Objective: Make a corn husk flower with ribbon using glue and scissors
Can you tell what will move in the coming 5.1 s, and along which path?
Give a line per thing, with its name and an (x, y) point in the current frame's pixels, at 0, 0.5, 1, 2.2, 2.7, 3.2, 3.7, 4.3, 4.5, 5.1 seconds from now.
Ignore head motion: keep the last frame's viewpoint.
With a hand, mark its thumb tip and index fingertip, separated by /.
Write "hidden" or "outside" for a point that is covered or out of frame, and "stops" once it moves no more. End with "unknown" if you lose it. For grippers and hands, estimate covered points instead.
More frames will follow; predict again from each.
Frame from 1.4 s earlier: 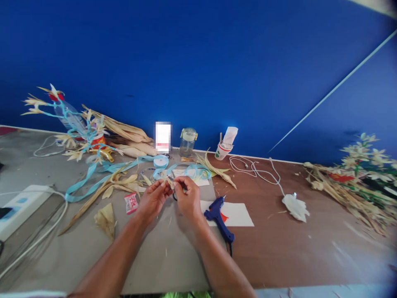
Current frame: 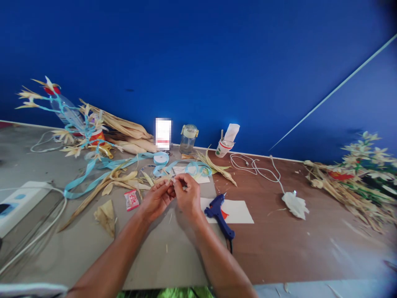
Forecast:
small corn husk flower: (171, 180) (171, 180) (170, 182) (151, 175) (159, 183) (166, 182) (167, 182) (168, 181) stops
left hand: (172, 183)/(169, 186) (174, 184)/(173, 183) (171, 185)/(169, 180) (154, 175)/(152, 175) (162, 179)/(158, 178) (166, 179)/(167, 181) (169, 182)/(167, 185) (169, 181)/(170, 184) (170, 183)/(169, 184) (171, 185)/(170, 183)
right hand: (176, 181)/(172, 181) (178, 181)/(174, 182) (176, 185)/(172, 187) (179, 185)/(176, 189) (157, 192)/(157, 194) (162, 189)/(165, 193) (161, 189)/(166, 194) (163, 188)/(167, 193) (163, 187)/(167, 194) (169, 188)/(170, 193)

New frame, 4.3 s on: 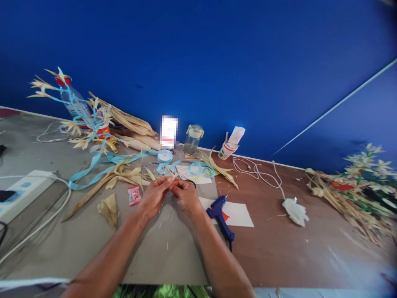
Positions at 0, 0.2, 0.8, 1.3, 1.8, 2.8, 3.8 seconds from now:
small corn husk flower: (173, 179) (173, 179) (176, 180) (176, 178) (171, 176) (138, 162) (141, 164)
left hand: (174, 179)/(175, 182) (175, 181)/(174, 182) (177, 183)/(175, 181) (177, 182)/(175, 178) (173, 179)/(173, 177) (146, 168)/(142, 169) (147, 168)/(144, 169)
right hand: (168, 185)/(171, 190) (168, 185)/(171, 191) (173, 185)/(174, 190) (174, 183)/(172, 189) (183, 180)/(180, 176) (175, 177)/(171, 178) (175, 173)/(173, 174)

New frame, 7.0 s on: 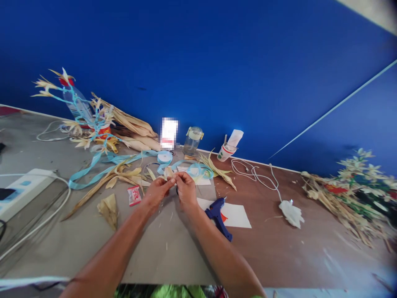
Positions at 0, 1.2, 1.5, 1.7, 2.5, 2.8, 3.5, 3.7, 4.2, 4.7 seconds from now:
small corn husk flower: (171, 177) (163, 177) (163, 177) (164, 178) (166, 179) (170, 181) (174, 186) (176, 184) (179, 185) (175, 185)
black-handled scissors: hidden (182, 184) (182, 185) (183, 185) (193, 182) stops
right hand: (175, 175)/(175, 177) (179, 190)/(185, 184) (181, 190)/(186, 184) (182, 190)/(186, 184) (187, 181)/(184, 178) (176, 183)/(173, 181) (177, 189)/(179, 185) (183, 185)/(184, 184) (183, 179)/(188, 181) (187, 182)/(183, 179)

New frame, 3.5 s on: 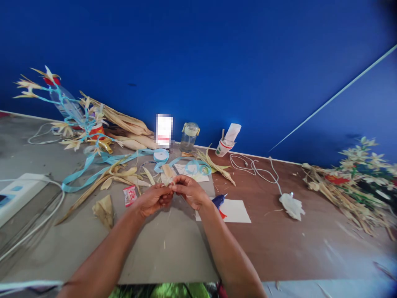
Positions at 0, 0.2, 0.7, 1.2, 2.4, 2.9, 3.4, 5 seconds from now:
left hand: (175, 188)/(167, 193) (176, 184)/(168, 192) (182, 188)/(169, 194) (177, 190)/(169, 195) (176, 190)/(169, 195) (178, 185)/(170, 190) (177, 187)/(174, 187) (176, 181)/(172, 187)
right hand: (171, 188)/(174, 184) (176, 184)/(179, 182) (178, 178)/(183, 179) (181, 180)/(177, 178) (177, 193)/(176, 187) (176, 180)/(182, 183) (177, 176)/(182, 183) (181, 176)/(180, 181)

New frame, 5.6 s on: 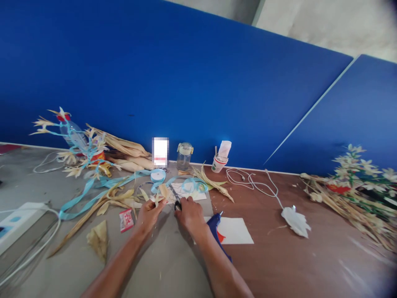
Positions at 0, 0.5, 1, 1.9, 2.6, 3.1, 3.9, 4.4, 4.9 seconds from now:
small corn husk flower: (156, 200) (157, 201) (151, 199) (141, 195) (142, 196) (143, 196) (143, 195) (143, 195) (124, 191)
black-handled scissors: (177, 200) (176, 201) (175, 196) (169, 201) (163, 210) (165, 211) (166, 212) (172, 206) (179, 199)
left hand: (170, 199)/(168, 200) (168, 202)/(167, 200) (164, 197)/(161, 199) (154, 192)/(155, 194) (157, 193)/(157, 197) (157, 194)/(155, 199) (155, 197)/(154, 201) (156, 196)/(155, 199) (140, 189)/(138, 186)
right hand: (178, 212)/(181, 203) (178, 207)/(182, 202) (178, 198)/(176, 194) (172, 207)/(169, 204) (164, 217)/(160, 208) (167, 220)/(162, 209) (168, 220)/(161, 213) (172, 211)/(169, 203) (185, 203)/(184, 197)

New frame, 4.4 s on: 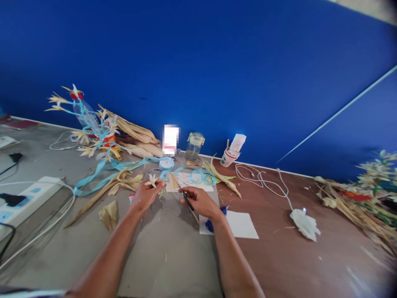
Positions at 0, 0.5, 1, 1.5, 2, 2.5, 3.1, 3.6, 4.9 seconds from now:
small corn husk flower: (153, 180) (134, 175) (135, 170) (141, 170) (158, 176) (163, 182) (166, 182) (171, 180) (171, 181)
black-handled scissors: (184, 195) (190, 188) (200, 189) stops
narrow corn husk strip: hidden (149, 191) (149, 191) (152, 192) (166, 184) (172, 188) (175, 188) (177, 186) (178, 184)
left hand: (166, 182)/(164, 185) (149, 175)/(148, 171) (143, 173)/(146, 170) (148, 174)/(151, 174) (168, 183)/(167, 178) (173, 186)/(172, 187) (173, 186)/(175, 184) (174, 186)/(169, 187) (179, 189)/(176, 188)
right hand: (180, 199)/(177, 191) (193, 193)/(192, 187) (185, 187)/(184, 181) (156, 181)/(155, 183) (169, 183)/(173, 184) (175, 185)/(176, 185) (180, 184)/(180, 187) unknown

